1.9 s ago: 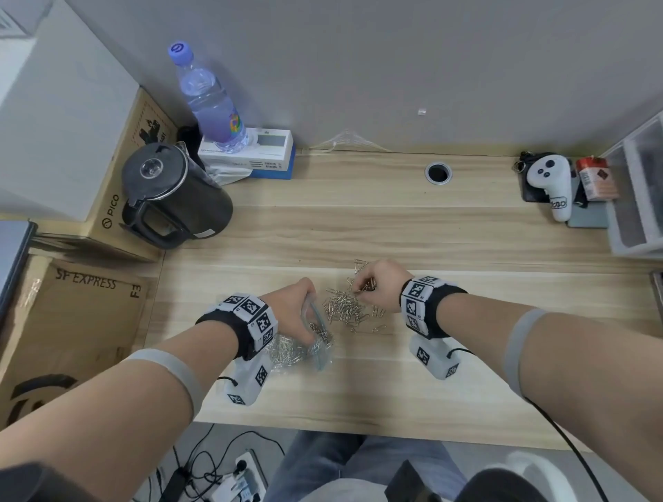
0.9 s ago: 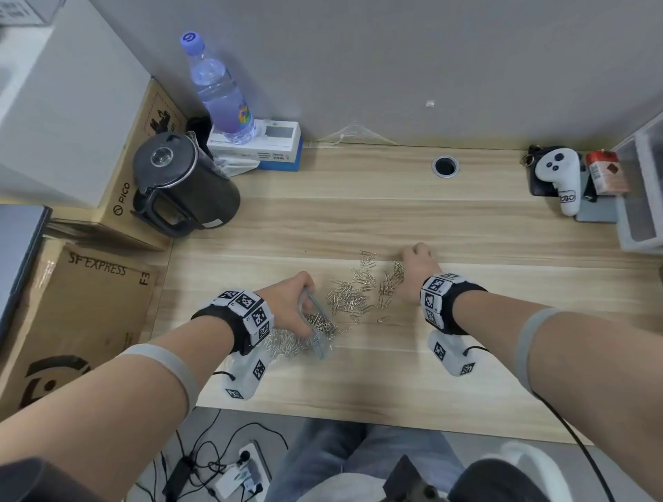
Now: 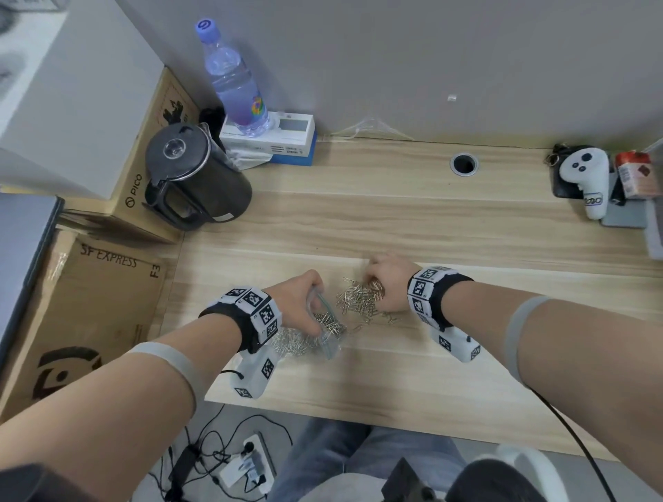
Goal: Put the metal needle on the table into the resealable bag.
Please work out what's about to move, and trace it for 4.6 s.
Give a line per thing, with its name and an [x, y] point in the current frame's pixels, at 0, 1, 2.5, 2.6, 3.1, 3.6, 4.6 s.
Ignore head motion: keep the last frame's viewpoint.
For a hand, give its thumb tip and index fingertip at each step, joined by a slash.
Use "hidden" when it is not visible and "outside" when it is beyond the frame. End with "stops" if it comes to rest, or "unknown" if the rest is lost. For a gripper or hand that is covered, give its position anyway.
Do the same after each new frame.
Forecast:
right hand: [376, 302]/[366, 280] [438, 274]/[430, 279] [372, 326]/[342, 295] [369, 322]/[344, 299] [368, 313]/[361, 310] [371, 296]/[365, 296] [394, 319]/[383, 262]

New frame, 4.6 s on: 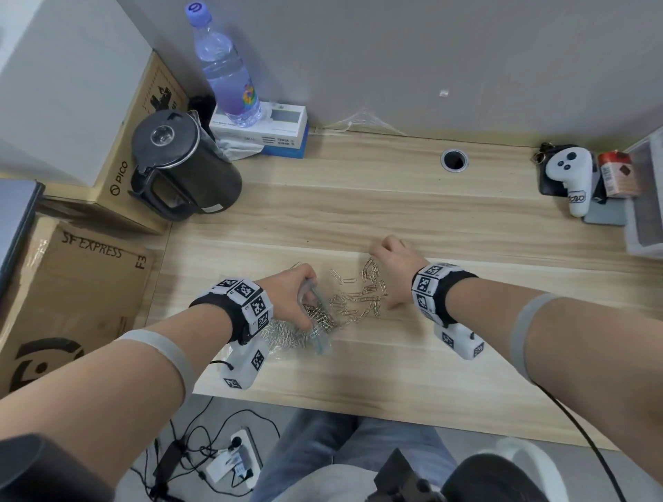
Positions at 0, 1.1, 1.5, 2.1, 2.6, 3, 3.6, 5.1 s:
bunch of small metal needles: [363, 294] [349, 299] [346, 299] [340, 301] [339, 296] [335, 299] [350, 305] [359, 296]
right hand: [384, 313]/[373, 256] [370, 300]/[357, 288] [360, 324]/[339, 277] [339, 325]/[324, 281] [335, 321]/[325, 273] [328, 315]/[325, 288] [350, 296]/[342, 297] [356, 308]/[346, 295]

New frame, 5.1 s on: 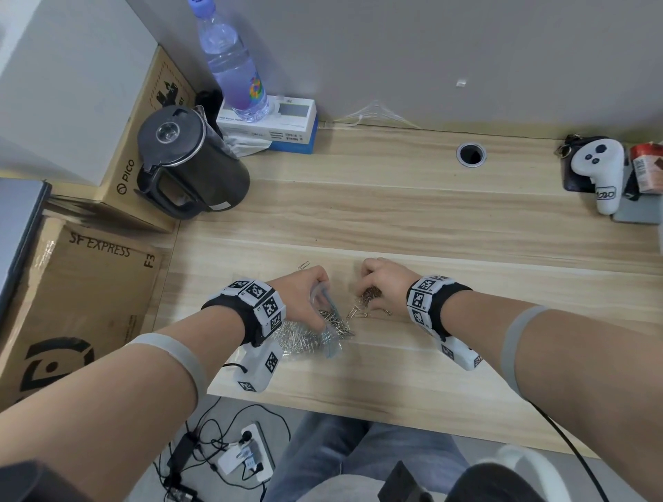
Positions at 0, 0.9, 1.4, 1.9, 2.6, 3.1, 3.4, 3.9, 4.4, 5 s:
clear resealable plastic bag: [310, 334] [312, 334] [297, 339] [272, 343] [282, 337] [307, 319] [307, 322] stops
bunch of small metal needles: [369, 297] [369, 299] [359, 307] [347, 315] [374, 301] [392, 291] [386, 294] [381, 296] [376, 298] [384, 300]
left hand: [324, 329]/[327, 290] [321, 330]/[325, 290] [309, 334]/[313, 293] [280, 339]/[281, 299] [292, 334]/[298, 294] [320, 314]/[328, 280] [317, 315]/[324, 283] [321, 318]/[328, 284] stops
right hand: [365, 309]/[356, 296] [365, 286]/[359, 287] [326, 318]/[305, 322] [324, 280]/[300, 261] [368, 310]/[361, 310] [406, 322]/[392, 266] [388, 315]/[379, 275] [375, 314]/[370, 280] [365, 309]/[362, 292] [377, 316]/[371, 298]

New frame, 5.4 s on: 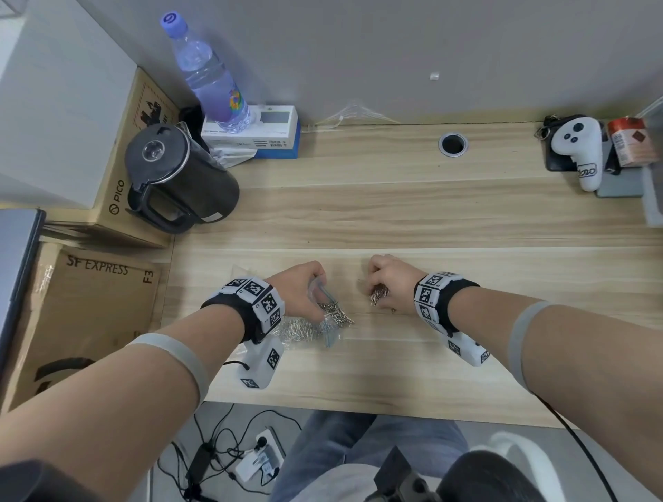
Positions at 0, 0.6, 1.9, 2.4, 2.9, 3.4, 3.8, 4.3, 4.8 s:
right hand: [376, 307]/[367, 295] [377, 297]/[372, 298] [380, 284]/[375, 259] [381, 304]/[373, 285] [370, 307]/[354, 283] [366, 300]/[367, 294] [376, 300]/[370, 290] [379, 292]/[375, 290] [380, 294]/[378, 294]

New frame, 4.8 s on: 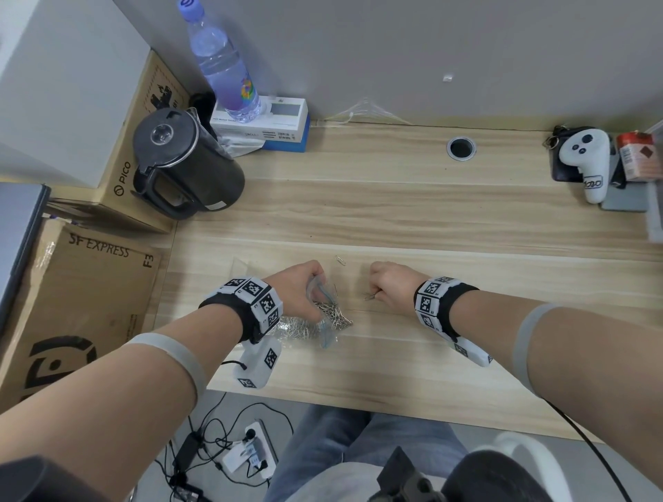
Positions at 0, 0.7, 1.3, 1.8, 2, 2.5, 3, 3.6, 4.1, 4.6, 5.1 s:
clear resealable plastic bag: [307, 325] [303, 332] [289, 332] [285, 330] stops
bunch of small metal needles: [372, 296] [374, 294] [376, 293] [375, 298] [365, 299] [356, 276] [356, 267] [330, 289] stops
left hand: [319, 319]/[323, 285] [312, 326]/[316, 294] [298, 329]/[301, 292] [297, 329]/[299, 292] [297, 327]/[300, 290] [298, 326]/[299, 285] stops
right hand: [379, 292]/[377, 293] [313, 313]/[311, 309] [391, 284]/[381, 284] [388, 300]/[383, 308] [374, 296]/[367, 294] [366, 276]/[369, 281] [360, 272]/[357, 268] [369, 270]/[358, 273] [342, 282]/[334, 276] [344, 273]/[340, 253] [324, 301]/[322, 282]

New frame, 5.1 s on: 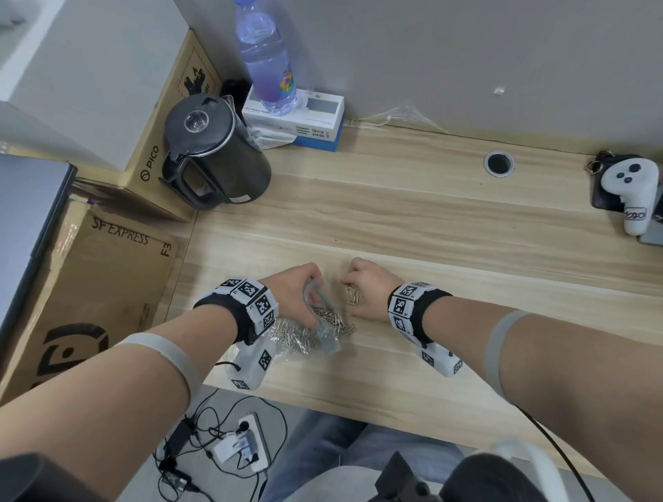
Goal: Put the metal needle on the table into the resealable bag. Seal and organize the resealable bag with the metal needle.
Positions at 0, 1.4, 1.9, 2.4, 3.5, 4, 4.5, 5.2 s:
clear resealable plastic bag: [306, 331] [306, 332] [309, 334] [321, 332] [334, 318] [354, 296] [384, 266] [428, 217]
bunch of small metal needles: [352, 295] [365, 296] hidden hidden [359, 300] [361, 298] [377, 280] [439, 233]
left hand: [317, 330]/[320, 290] [317, 326]/[322, 289] [320, 329]/[324, 290] [337, 329]/[342, 289] [359, 317]/[355, 274] [369, 293]/[370, 252] [381, 250]/[371, 208] [422, 194]/[419, 187]
right hand: [345, 309]/[344, 288] [372, 294]/[359, 294] [393, 273]/[386, 267] [342, 305]/[344, 295] [364, 312]/[365, 293] [384, 305]/[395, 292] [426, 231]/[419, 234] [445, 196]/[452, 192]

